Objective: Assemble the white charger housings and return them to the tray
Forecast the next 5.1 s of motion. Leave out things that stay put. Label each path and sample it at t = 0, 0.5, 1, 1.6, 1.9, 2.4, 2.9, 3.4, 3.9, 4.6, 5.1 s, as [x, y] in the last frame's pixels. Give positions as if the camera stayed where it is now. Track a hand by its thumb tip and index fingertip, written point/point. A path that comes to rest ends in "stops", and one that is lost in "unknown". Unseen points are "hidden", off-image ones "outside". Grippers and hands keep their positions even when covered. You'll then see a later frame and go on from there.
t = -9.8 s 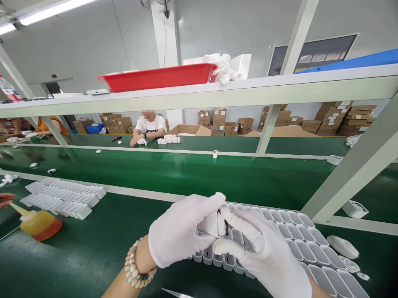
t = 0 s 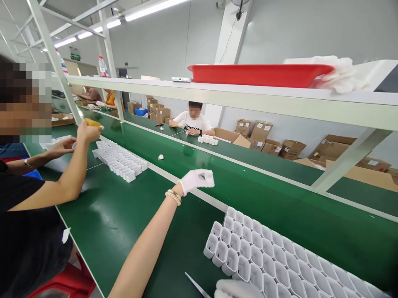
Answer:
white charger housing: [208, 177] [188, 168] [195, 184] [247, 236] [261, 247] [255, 248] [255, 247] [250, 245] [257, 243] [258, 203] hidden
white and black circuit insert: hidden hidden hidden [273, 246] [282, 255] [270, 255] [266, 256] [262, 252] [265, 245] hidden hidden
white charger housing: [216, 229] [216, 229] [216, 229] hidden hidden hidden hidden hidden hidden [216, 229] [215, 218]
left hand: [217, 178]/[213, 180] [192, 182]/[195, 174] [193, 193]/[199, 186] [218, 228]/[240, 229] [226, 241]/[244, 248] [230, 242]/[240, 245] [228, 243]/[231, 249] [226, 245]/[228, 248] [236, 245]/[238, 245] [222, 213]/[217, 205] [224, 214]/[221, 205]

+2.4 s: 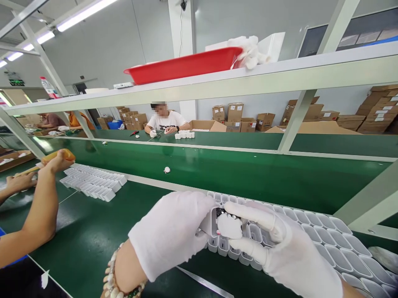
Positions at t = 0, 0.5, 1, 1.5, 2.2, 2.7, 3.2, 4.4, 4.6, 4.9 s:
white charger housing: [211, 223] [211, 222] [212, 222] [217, 218] [237, 181] hidden hidden [295, 194] stops
white and black circuit insert: [229, 224] [227, 226] [226, 223] [224, 217] hidden hidden hidden [296, 190] stops
white charger housing: hidden hidden hidden hidden [197, 217] [196, 208] [200, 208] [221, 211] stops
white and black circuit insert: [167, 170] [167, 170] [167, 170] [167, 170] [167, 170] [167, 170] [196, 179] [244, 215] [244, 215] [248, 214]
left hand: [199, 225]/[207, 224] [198, 227]/[200, 231] [198, 229]/[197, 231] [206, 226]/[206, 225] [202, 201]/[197, 195] [204, 201]/[202, 194] [207, 204]/[204, 198] [211, 217]/[220, 211] [212, 217]/[221, 212] [221, 219]/[229, 208]
right hand: [227, 238]/[218, 209] [229, 232]/[213, 214] [228, 233]/[214, 212] [224, 232]/[216, 219] [232, 178]/[235, 177] [214, 180]/[215, 176] [211, 177]/[212, 176] [238, 225]/[232, 222] [238, 223]/[235, 227] [238, 220]/[237, 203]

